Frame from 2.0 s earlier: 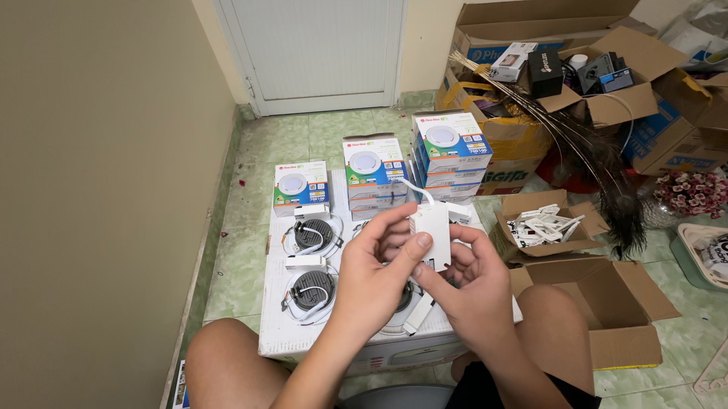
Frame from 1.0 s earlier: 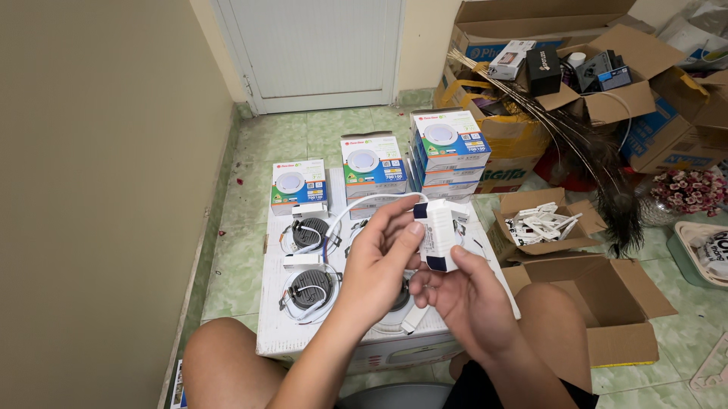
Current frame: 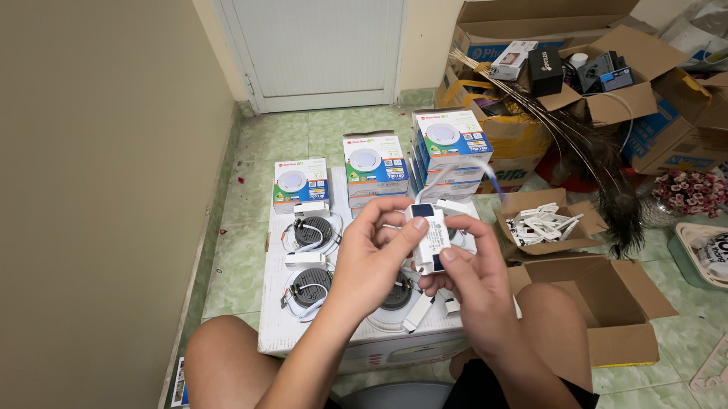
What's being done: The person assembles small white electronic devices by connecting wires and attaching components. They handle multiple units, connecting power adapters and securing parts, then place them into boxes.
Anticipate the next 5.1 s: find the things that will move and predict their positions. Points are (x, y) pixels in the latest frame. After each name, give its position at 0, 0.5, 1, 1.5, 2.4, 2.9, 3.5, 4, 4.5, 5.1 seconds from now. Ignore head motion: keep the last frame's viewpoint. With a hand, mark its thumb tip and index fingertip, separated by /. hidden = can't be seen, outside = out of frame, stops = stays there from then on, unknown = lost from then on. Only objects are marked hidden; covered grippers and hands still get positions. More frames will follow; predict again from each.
white LED driver with dark blue ends: (429, 237) (430, 239) (429, 242) (415, 228) (437, 217) (442, 263) (469, 274) (471, 274) (471, 280) (489, 266)
round white downlight with gray back: (375, 233) (375, 233) (375, 233) (375, 233) (375, 233) (375, 233) (376, 230) (381, 229) (381, 239) (392, 268)
left hand: (421, 224)/(414, 205) (405, 220)/(403, 247) (403, 221)/(401, 244) (417, 226)/(401, 198) (433, 236)/(428, 196) (385, 246)/(387, 239) (359, 258)/(357, 270) (357, 250)/(359, 259) (359, 254)/(362, 263) (376, 266)/(380, 276)
right hand: (444, 253)/(444, 227) (462, 237)/(428, 222) (462, 238)/(426, 224) (427, 255)/(430, 247) (429, 249)/(450, 212) (449, 269)/(432, 245) (471, 280)/(467, 264) (475, 280)/(472, 262) (472, 288)/(475, 273) (492, 272)/(485, 242)

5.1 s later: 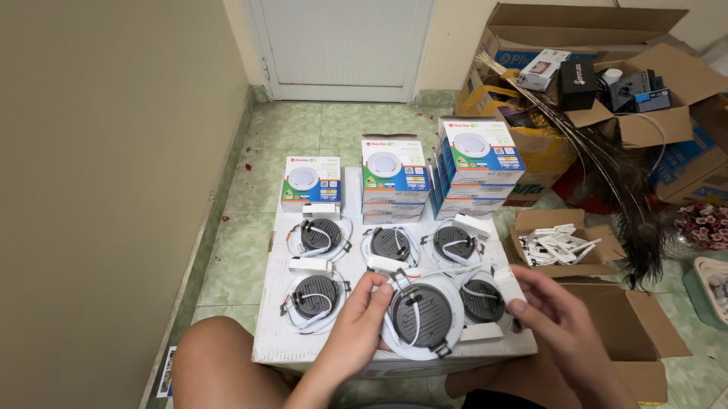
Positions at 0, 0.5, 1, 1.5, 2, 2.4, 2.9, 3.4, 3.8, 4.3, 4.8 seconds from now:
white LED driver with dark blue ends: (511, 298) (498, 304) (496, 291) (508, 264) (500, 264) (465, 282) (450, 274) (448, 282) (477, 273) (453, 264) (449, 288)
round white downlight with gray back: (421, 316) (420, 310) (420, 295) (422, 303) (432, 318) (442, 323) (430, 313) (441, 332) (461, 321) (451, 310) (454, 333)
left hand: (388, 285)/(391, 296) (389, 290)/(391, 291) (389, 289)/(391, 278) (389, 311)/(401, 274) (391, 323)/(414, 283) (400, 330)/(426, 291) (393, 318)/(402, 259) (385, 297)/(409, 276) (414, 321)/(421, 293) (409, 324)/(406, 301) (423, 332)/(400, 263)
right hand: (514, 305)/(508, 271) (500, 305)/(485, 283) (499, 290)/(481, 263) (517, 275)/(497, 248) (512, 274)/(485, 250) (471, 291)/(456, 269) (457, 276)/(440, 264) (453, 276)/(445, 282) (485, 269)/(471, 270) (477, 261)/(462, 259) (473, 285)/(448, 272)

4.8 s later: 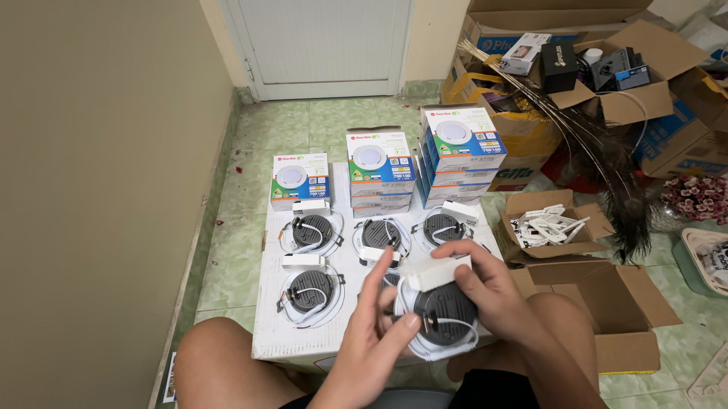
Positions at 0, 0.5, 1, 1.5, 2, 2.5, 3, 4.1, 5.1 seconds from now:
white LED driver with dark blue ends: (438, 273) (415, 311) (333, 306) (276, 304) (277, 294) (351, 278) (356, 289) (354, 266) (366, 246)
round white downlight with gray back: (442, 314) (447, 334) (378, 290) (312, 266) (326, 265) (402, 266) (405, 271) (399, 251) (412, 244)
white, blue and green downlight box: (379, 158) (379, 158) (379, 158) (374, 155) (358, 196) (427, 334) (449, 361) (425, 341) (401, 283)
left hand: (414, 316)/(389, 252) (419, 319)/(405, 302) (345, 306)/(352, 297) (276, 304)/(287, 273) (284, 295)/(295, 268) (363, 282)/(374, 262) (362, 285)/(382, 271) (369, 276)/(373, 252) (381, 267)/(384, 229)
right hand: (460, 267)/(437, 258) (421, 307)/(422, 284) (407, 185)/(414, 180) (349, 161)/(406, 133) (380, 192)/(377, 149) (438, 316)/(404, 243) (463, 337)/(421, 298) (448, 320)/(440, 264) (424, 284)/(442, 262)

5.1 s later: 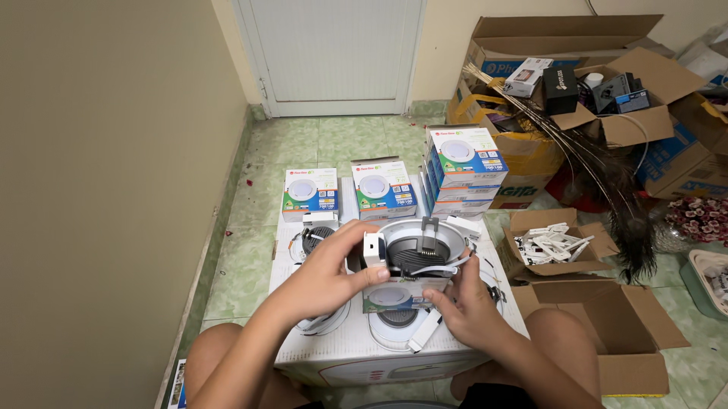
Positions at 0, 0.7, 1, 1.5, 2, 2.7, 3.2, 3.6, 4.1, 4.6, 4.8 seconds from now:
white LED driver with dark blue ends: (374, 251) (375, 244) (370, 251) (366, 265) (370, 268) (370, 275) hidden hidden hidden hidden hidden
round white downlight with gray back: (417, 252) (418, 247) (411, 254) (405, 261) (407, 264) (401, 274) (401, 276) (370, 232) hidden hidden hidden
white, blue and green downlight box: (406, 291) (404, 287) (401, 288) (403, 290) (403, 290) (402, 289) (404, 282) (372, 248) (387, 282) (397, 280) (397, 279)
left hand: (388, 271)/(391, 236) (386, 263)/(388, 229) (378, 273)/(377, 237) (377, 285)/(371, 251) (373, 290)/(376, 253) (369, 290)/(377, 256) (393, 299)/(355, 254) (376, 265)/(352, 237) (386, 275)/(359, 259) (392, 266)/(362, 264) (392, 266)/(355, 253)
right hand: (429, 293)/(446, 272) (425, 291)/(443, 257) (436, 275)/(435, 247) (444, 262)/(436, 253) (449, 258)/(441, 261) (438, 264)/(434, 265) (439, 270)/(424, 271) (465, 240)/(453, 233) (434, 282)/(427, 273) (423, 263)/(423, 249) (423, 255)/(421, 232)

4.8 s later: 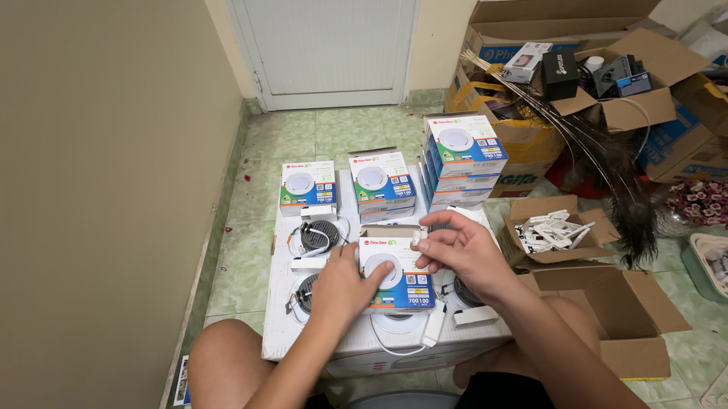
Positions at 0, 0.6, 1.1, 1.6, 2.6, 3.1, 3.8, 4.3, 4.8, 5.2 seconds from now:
white, blue and green downlight box: (396, 273) (409, 285) stops
small white wire connector: (417, 241) (419, 232) (424, 226) (428, 236) (428, 231) stops
left hand: (390, 260)/(353, 247) (415, 241)/(412, 217) (419, 241)/(414, 212) (419, 240)/(424, 224) (423, 239)/(424, 214) (422, 239)/(422, 220) (421, 241)/(422, 218) (424, 239)/(423, 211) (427, 239)/(419, 214) (420, 235)/(418, 216)
right hand: (421, 248)/(419, 225) (421, 251)/(421, 218) (428, 245)/(428, 216) (443, 233)/(426, 223) (436, 238)/(426, 233) (433, 243)/(427, 229) (437, 242)/(427, 230) (431, 244)/(430, 215) (421, 247)/(425, 218) (423, 245)/(427, 218)

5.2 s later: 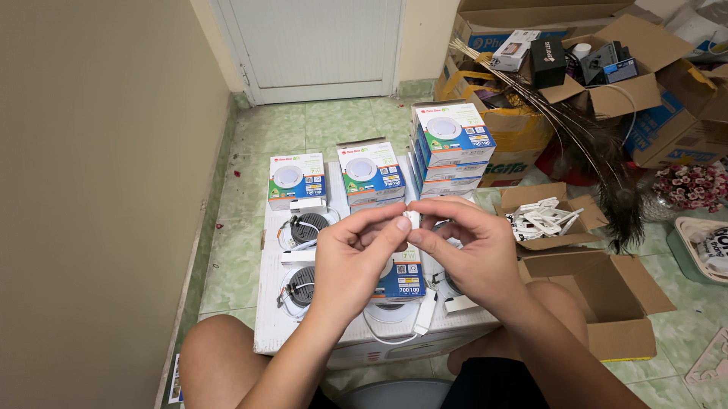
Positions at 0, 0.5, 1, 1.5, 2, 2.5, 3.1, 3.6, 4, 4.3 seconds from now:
round white downlight with gray back: hidden hidden hidden hidden hidden hidden hidden hidden (396, 229) (394, 255)
white, blue and green downlight box: (397, 273) (397, 273) (397, 273) (397, 273) (397, 273) (397, 273) (388, 264) (384, 256) (397, 249) (393, 261)
small white wire connector: (412, 219) (410, 221) (414, 220) (413, 221) (415, 222) (414, 223) (422, 222) (426, 244) (450, 245) (447, 262)
left hand: (407, 223)/(405, 205) (407, 223)/(406, 206) (405, 228)/(403, 210) (403, 225)/(402, 213) (410, 228)/(403, 216) (402, 230)/(409, 217) (379, 231)/(356, 218) (362, 252)/(346, 240) (369, 266)/(359, 233) (380, 272)/(360, 242)
right hand: (411, 234)/(414, 206) (407, 238)/(414, 209) (409, 234)/(414, 206) (408, 238)/(416, 209) (407, 239)/(415, 208) (406, 240)/(415, 213) (417, 235)/(423, 210) (422, 254)/(420, 238) (446, 255)/(448, 241) (444, 271)/(445, 257)

